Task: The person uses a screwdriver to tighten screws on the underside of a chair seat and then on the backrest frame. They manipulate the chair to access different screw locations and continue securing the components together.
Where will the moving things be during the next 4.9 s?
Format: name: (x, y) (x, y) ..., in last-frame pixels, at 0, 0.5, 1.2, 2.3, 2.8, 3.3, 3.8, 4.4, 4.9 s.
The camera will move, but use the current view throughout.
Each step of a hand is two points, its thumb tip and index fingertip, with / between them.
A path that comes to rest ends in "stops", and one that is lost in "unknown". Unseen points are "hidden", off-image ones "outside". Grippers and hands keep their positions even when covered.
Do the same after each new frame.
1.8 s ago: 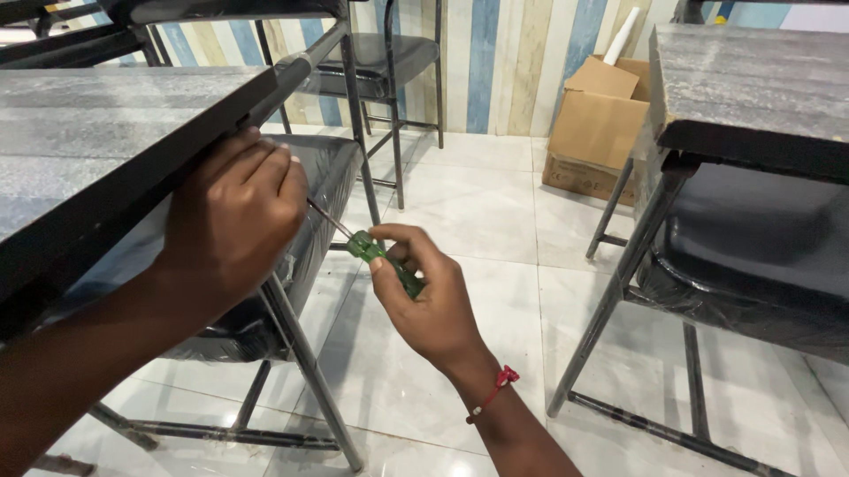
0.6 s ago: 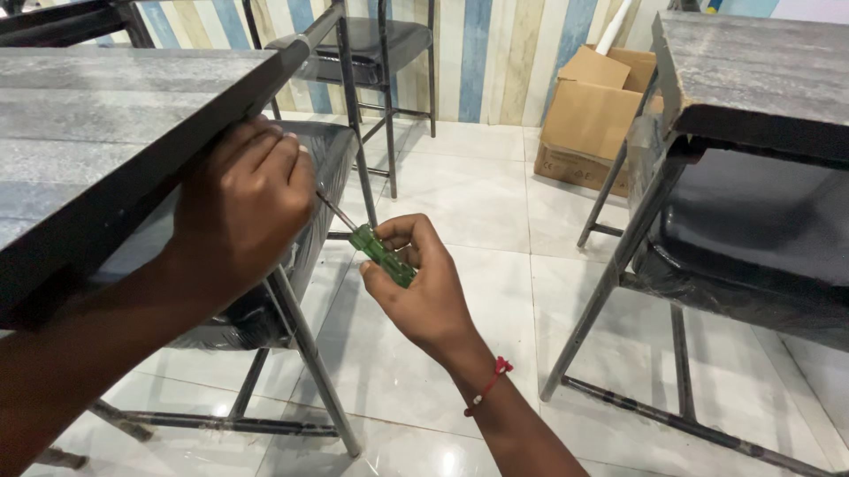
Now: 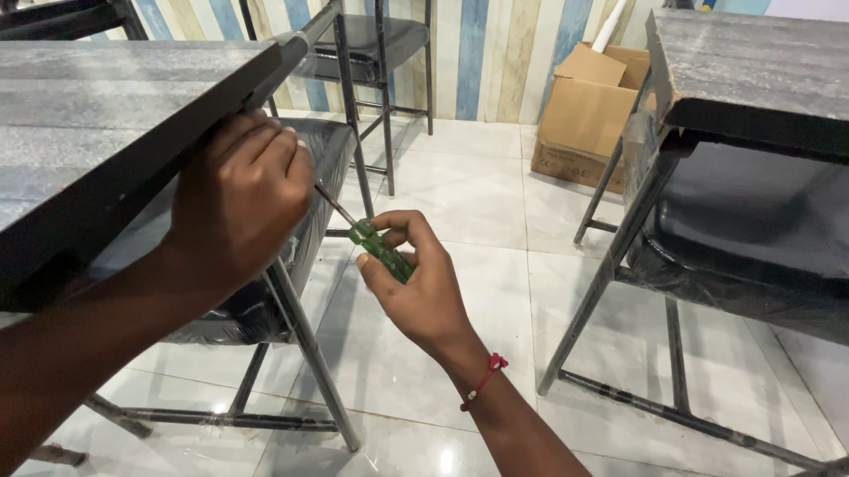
green-handled screwdriver: (362, 232) (358, 232) (351, 234) (343, 229) (339, 236) (362, 240) (303, 332) outside (265, 400)
left hand: (279, 156)/(289, 148) (285, 155)/(291, 148) (279, 157)/(286, 147) (284, 159)/(287, 147) (276, 175)/(278, 162) (298, 227)/(311, 209) (174, 464)/(159, 406) outside/(6, 252) (148, 248)/(161, 233)
right hand: (362, 257)/(371, 225) (360, 257)/(366, 230) (347, 257)/(361, 224) (340, 256)/(345, 217) (345, 261)/(344, 251) (353, 264)/(358, 237) (318, 367)/(299, 360) outside outside/(283, 384)

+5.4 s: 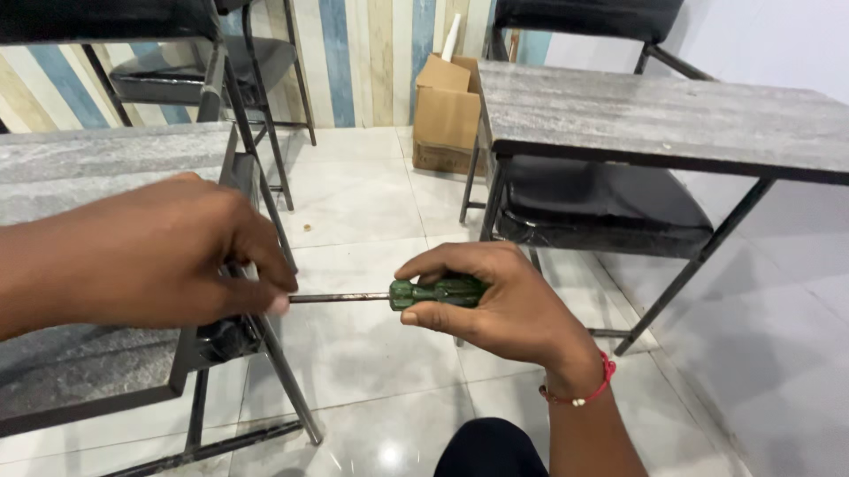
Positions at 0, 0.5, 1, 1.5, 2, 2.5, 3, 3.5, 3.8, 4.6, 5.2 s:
green-handled screwdriver: (378, 295) (393, 288) (384, 298) (394, 291) (397, 287) (403, 288) (393, 263) (389, 245) (387, 256) (291, 39) (142, 59)
left hand: (282, 303)/(282, 291) (295, 301)/(290, 293) (276, 299)/(279, 298) (279, 288)/(280, 286) (293, 299)/(293, 291) (293, 294)/(287, 286) (299, 288)/(317, 275) (310, 286)/(307, 275) (286, 290)/(295, 285) (176, 120)/(115, 63) (193, 139)/(126, 99)
right hand: (400, 322)/(398, 282) (419, 318)/(418, 275) (426, 272)/(410, 301) (420, 294)/(419, 296) (429, 320)/(428, 282) (443, 288)/(420, 290) (438, 284)/(413, 242) (427, 246)/(407, 226) (438, 267)/(417, 239) (350, 66)/(359, 45) (186, 87)/(193, 78)

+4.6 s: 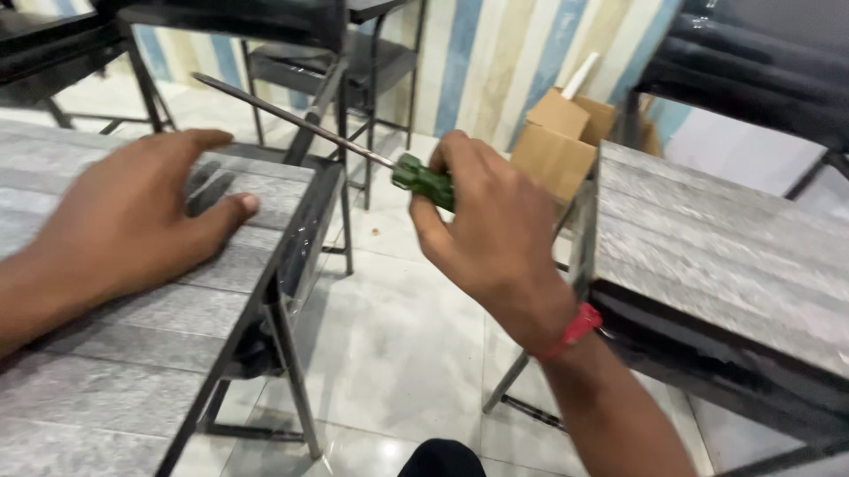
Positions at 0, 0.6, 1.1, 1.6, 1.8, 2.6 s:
green-handled screwdriver: (371, 156) (243, 124) (350, 159) (392, 104) (380, 102) (433, 166)
black chair with grey desk top: (186, 252) (186, 252) (143, 177) (163, 175) (134, 177) (164, 180)
left hand: (249, 198)/(215, 132) (267, 200)/(225, 145) (295, 177)/(246, 130) (348, 116)/(286, 97) (349, 132)/(292, 106) (46, 219)/(55, 166)
right hand: (424, 192)/(439, 174) (272, 158)/(283, 147) (323, 179)/(318, 192) (376, 130)/(379, 152) (370, 120)/(378, 147) (407, 194)/(438, 224)

